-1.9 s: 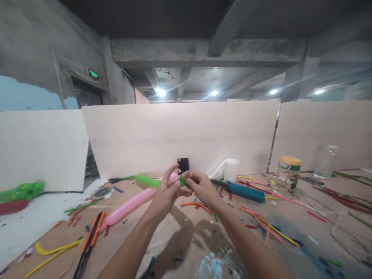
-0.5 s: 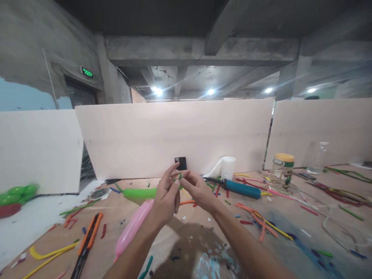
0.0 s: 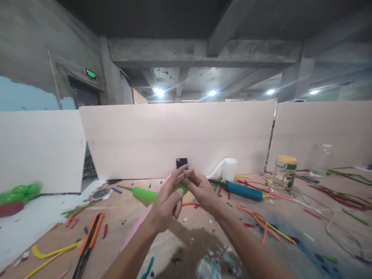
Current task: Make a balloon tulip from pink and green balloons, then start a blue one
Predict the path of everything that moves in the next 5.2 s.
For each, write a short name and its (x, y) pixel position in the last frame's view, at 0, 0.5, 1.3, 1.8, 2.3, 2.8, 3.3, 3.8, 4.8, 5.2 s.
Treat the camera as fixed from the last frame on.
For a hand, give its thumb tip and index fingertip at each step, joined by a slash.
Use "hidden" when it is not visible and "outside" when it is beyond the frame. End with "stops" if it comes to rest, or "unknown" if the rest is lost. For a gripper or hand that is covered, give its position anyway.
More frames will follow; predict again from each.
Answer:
green twisting balloon: (152, 196) (158, 198) (181, 199) (181, 203) (193, 201) (165, 198) (192, 202) (178, 217) (181, 257) (179, 255)
left hand: (183, 189)/(187, 167) (191, 201)/(184, 168) (182, 181)/(181, 163) (181, 177)/(180, 163) (186, 191)/(183, 163) (193, 212)/(186, 168) (184, 193)/(189, 168) (176, 183)/(181, 184) (180, 186)/(184, 191) (182, 188)/(186, 181)
right hand: (182, 180)/(179, 181) (185, 174)/(185, 164) (182, 177)/(181, 182) (182, 180)/(180, 181) (187, 174)/(188, 171) (189, 178)/(187, 176) (193, 177)/(195, 178) (185, 184)/(193, 179) (185, 192)/(189, 187) (187, 185)/(194, 180)

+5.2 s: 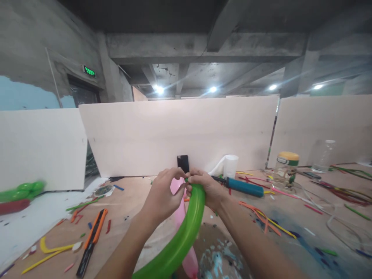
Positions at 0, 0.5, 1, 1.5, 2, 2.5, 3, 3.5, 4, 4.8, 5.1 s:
green twisting balloon: (179, 250) (177, 247) (176, 248) (184, 240) (172, 172) (154, 170) (151, 163) (167, 157) (169, 156) (184, 164) (196, 162)
left hand: (182, 185)/(186, 178) (180, 179)/(178, 172) (165, 168)/(166, 168) (169, 125)/(176, 123) (224, 238)/(228, 227) (163, 162)/(163, 166) (174, 169)/(170, 168) (183, 175)/(183, 172) (180, 177)/(184, 173) (185, 196)/(188, 190) (190, 193)/(190, 195)
right hand: (187, 182)/(194, 177) (185, 178)/(195, 177) (176, 182)/(184, 179) (187, 170)/(185, 170) (220, 156)/(225, 156) (186, 182)/(188, 179) (194, 165)/(192, 172) (186, 189)/(182, 187) (184, 188)/(183, 183) (186, 184)/(184, 175) (181, 181)/(183, 181)

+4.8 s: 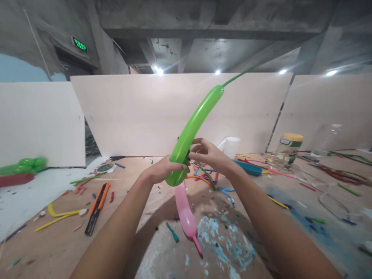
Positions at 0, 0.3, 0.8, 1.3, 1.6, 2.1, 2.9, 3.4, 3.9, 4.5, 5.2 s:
green twisting balloon: (187, 137) (199, 137) (201, 138) (201, 133) (187, 129) (165, 125) (172, 181) (171, 182) (200, 163) (187, 135) (185, 150)
left hand: (187, 168)/(190, 164) (192, 166)/(192, 169) (194, 172)/(206, 183) (187, 158)/(202, 174) (183, 152)/(192, 156) (178, 141)/(185, 138) (181, 166)/(182, 182) (178, 183)/(180, 185) (184, 148)/(188, 130) (180, 123)/(188, 128) (183, 123)/(181, 128)
right hand: (189, 156)/(187, 149) (184, 154)/(185, 155) (192, 166)/(186, 156) (197, 153)/(188, 147) (192, 148)/(187, 149) (183, 155)/(181, 158) (174, 171)/(168, 170) (174, 169)/(173, 171) (191, 131)/(193, 137) (192, 125)/(189, 131) (191, 125)/(190, 133)

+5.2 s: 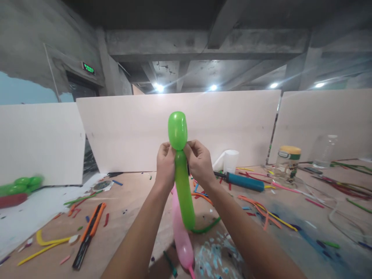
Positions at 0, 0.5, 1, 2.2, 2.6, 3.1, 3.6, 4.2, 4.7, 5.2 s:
green twisting balloon: (181, 169) (179, 171) (175, 176) (178, 175) (179, 174) (173, 179) (169, 191) (180, 173) (188, 179) (193, 174)
left hand: (178, 143)/(177, 147) (174, 143)/(182, 150) (172, 147)/(172, 155) (185, 152)/(185, 155) (189, 161)/(190, 156) (184, 158)/(187, 159) (180, 154)/(183, 161) (180, 177)/(186, 172) (184, 180)/(194, 177) (190, 177)/(201, 160)
right hand: (186, 144)/(186, 151) (187, 146)/(186, 151) (181, 153)/(179, 158) (191, 150)/(191, 148) (194, 147)/(201, 142) (187, 159)/(184, 157) (187, 160)/(183, 161) (188, 171)/(185, 173) (192, 168)/(192, 169) (193, 167)/(195, 168)

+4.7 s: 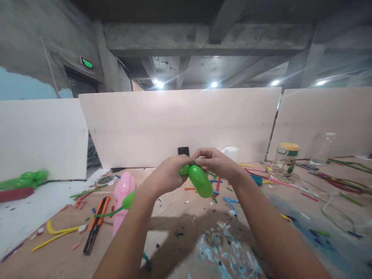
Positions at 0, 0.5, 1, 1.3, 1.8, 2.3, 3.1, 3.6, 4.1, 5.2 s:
green twisting balloon: (191, 172) (196, 168) (184, 155) (178, 169) (174, 169) (175, 158) (172, 168) (183, 168) (181, 178) (174, 161)
left hand: (187, 174)/(197, 171) (193, 171)/(204, 155) (196, 159)/(190, 148) (183, 144)/(179, 142) (186, 149)/(184, 146) (188, 153)/(190, 152) (181, 158)/(183, 155) (188, 163)/(194, 161) (200, 167)/(198, 147) (168, 137)/(171, 141)
right hand: (195, 162)/(195, 163) (196, 161)/(197, 162) (190, 156)/(194, 161) (186, 153)/(188, 157) (189, 156)/(187, 157) (192, 152)/(190, 153) (195, 148)/(188, 146) (193, 164)/(197, 167) (195, 151)/(196, 159) (176, 175)/(177, 175)

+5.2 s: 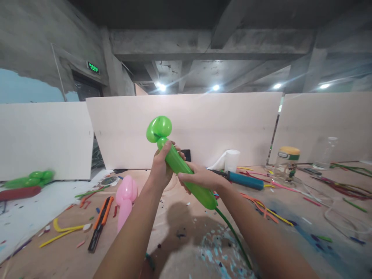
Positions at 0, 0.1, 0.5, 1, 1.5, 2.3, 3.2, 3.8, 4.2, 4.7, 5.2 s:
green twisting balloon: (177, 163) (176, 165) (172, 168) (172, 171) (173, 171) (179, 158) (179, 156) (169, 166) (180, 170) (183, 170) (180, 158)
left hand: (171, 140)/(174, 144) (167, 140)/(172, 146) (154, 139)/(165, 146) (155, 140)/(164, 148) (155, 140)/(166, 147) (185, 163)/(179, 150) (173, 145)/(175, 139) (164, 143)/(166, 151) (181, 157)/(185, 157) (187, 166)/(193, 162) (185, 162)/(186, 157)
right hand: (179, 176)/(179, 177) (180, 173)/(180, 180) (178, 170)/(177, 185) (171, 173)/(179, 186) (169, 172)/(176, 187) (184, 170)/(183, 176) (191, 162)/(183, 173) (187, 186)/(186, 177) (191, 171)/(187, 162) (197, 166)/(194, 159) (192, 157)/(209, 130)

